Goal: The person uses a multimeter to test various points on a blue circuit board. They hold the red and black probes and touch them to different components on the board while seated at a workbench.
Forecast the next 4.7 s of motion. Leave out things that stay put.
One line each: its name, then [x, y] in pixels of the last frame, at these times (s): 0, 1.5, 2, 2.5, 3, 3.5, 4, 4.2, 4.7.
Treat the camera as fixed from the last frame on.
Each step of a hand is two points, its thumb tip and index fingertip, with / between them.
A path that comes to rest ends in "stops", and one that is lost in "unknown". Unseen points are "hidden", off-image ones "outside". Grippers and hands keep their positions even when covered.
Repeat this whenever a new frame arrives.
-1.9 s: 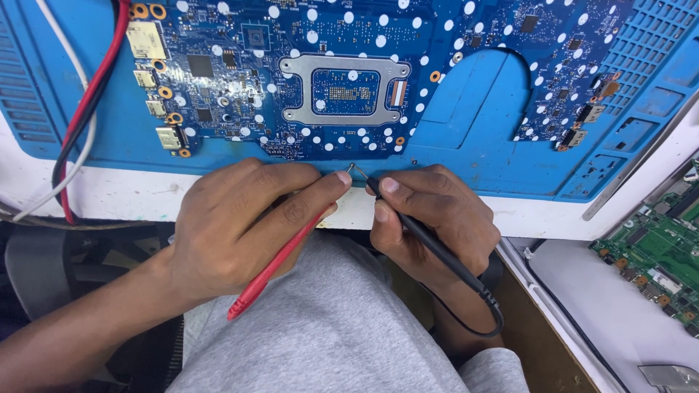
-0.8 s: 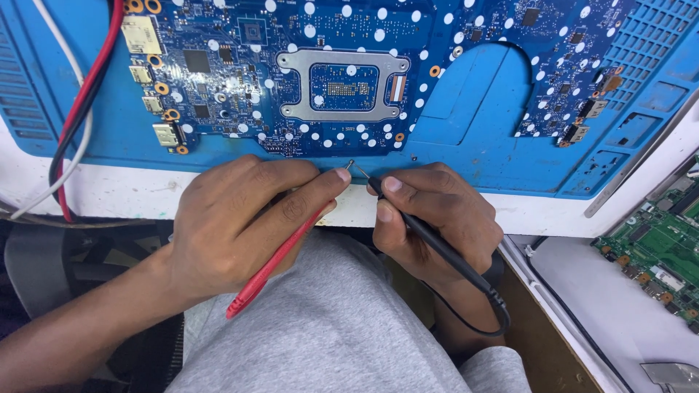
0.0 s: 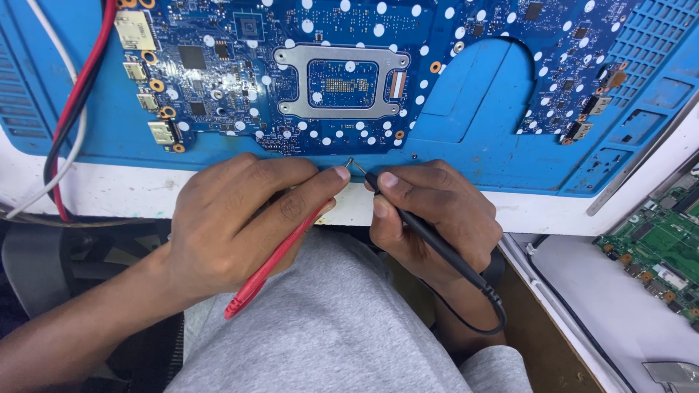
red multimeter probe: [284, 250] [307, 257] [388, 245] [385, 237] stops
black multimeter probe: [433, 238] [540, 242] [515, 235] [516, 229] [512, 230] stops
left hand: [330, 189]/[342, 173] [345, 200]/[366, 187] [426, 196]/[438, 174] [424, 188]/[434, 167] stops
right hand: [375, 199]/[387, 183] [494, 207]/[502, 192] [468, 202]/[476, 185] [469, 197]/[473, 180] [460, 193]/[469, 180] stops

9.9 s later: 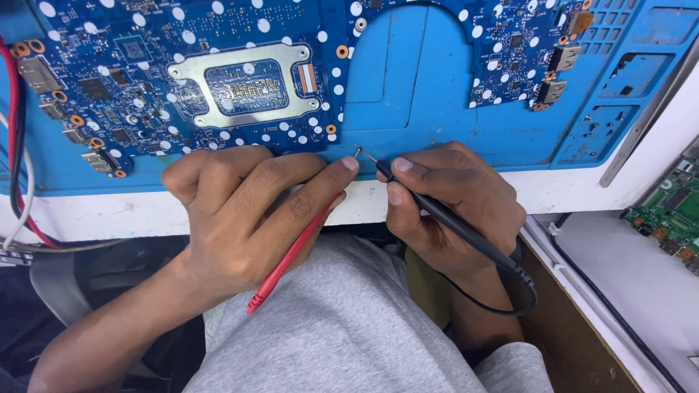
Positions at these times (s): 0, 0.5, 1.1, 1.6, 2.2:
red multimeter probe: [299, 242] [300, 241] [301, 242] [300, 243] [280, 299]
black multimeter probe: [452, 219] [452, 218] [452, 217] [466, 222] [516, 252]
left hand: [348, 176]/[349, 162] [347, 174]/[350, 162] [349, 174]/[351, 162] [349, 181]/[349, 166] [318, 241]/[331, 225]
right hand: [392, 186]/[403, 168] [392, 186]/[403, 168] [393, 186]/[404, 168] [412, 190]/[422, 171] [500, 240]/[460, 204]

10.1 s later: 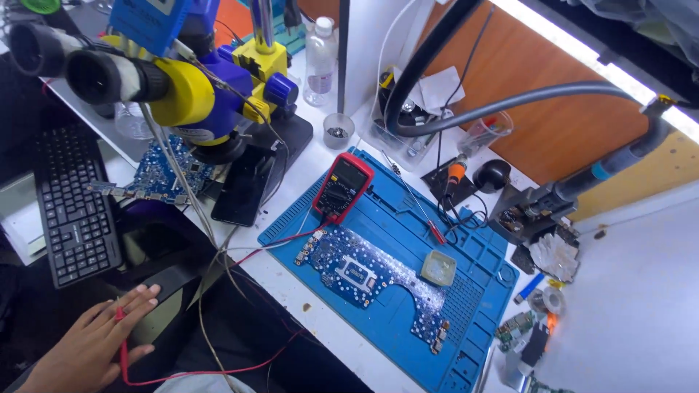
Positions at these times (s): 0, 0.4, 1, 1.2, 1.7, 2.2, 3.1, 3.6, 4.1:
red multimeter probe: [122, 341] [128, 347] [128, 339] [127, 337] [108, 347] [122, 338] [119, 338] [126, 330] [135, 292]
black multimeter probe: hidden hidden outside outside [273, 366] [278, 357] [345, 287] [338, 299] [338, 295]
left hand: [151, 354]/[156, 295] [154, 356]/[161, 303] [151, 353]/[161, 299] [151, 352]/[160, 299] [141, 358]/[142, 316] [154, 351]/[151, 309] [152, 352]/[146, 311] [158, 347]/[152, 305] [138, 322]/[153, 267]

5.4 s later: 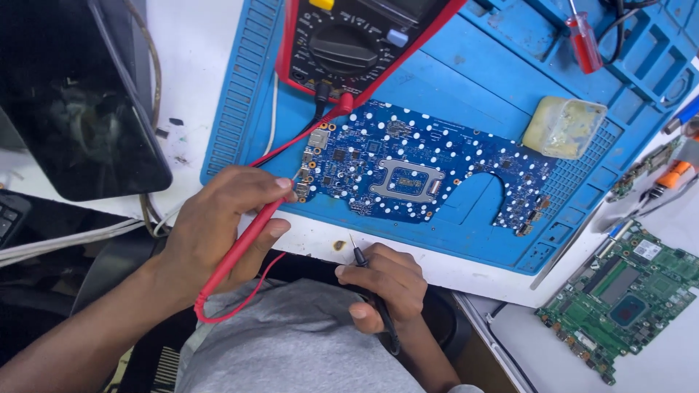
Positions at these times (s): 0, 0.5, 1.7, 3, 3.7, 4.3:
red multimeter probe: [246, 238] [258, 230] [288, 236] [287, 225] stops
black multimeter probe: [376, 296] [371, 293] [386, 233] [384, 214] stops
left hand: [285, 227]/[280, 190] [301, 221]/[303, 191] [292, 196]/[323, 194] [298, 201]/[318, 191] [304, 201]/[318, 191] [298, 202]/[317, 192]
right hand: [357, 306]/[342, 273] [348, 306]/[338, 269] [359, 204]/[366, 182] [351, 175]/[360, 166] [350, 175]/[359, 166] [355, 179]/[363, 166]

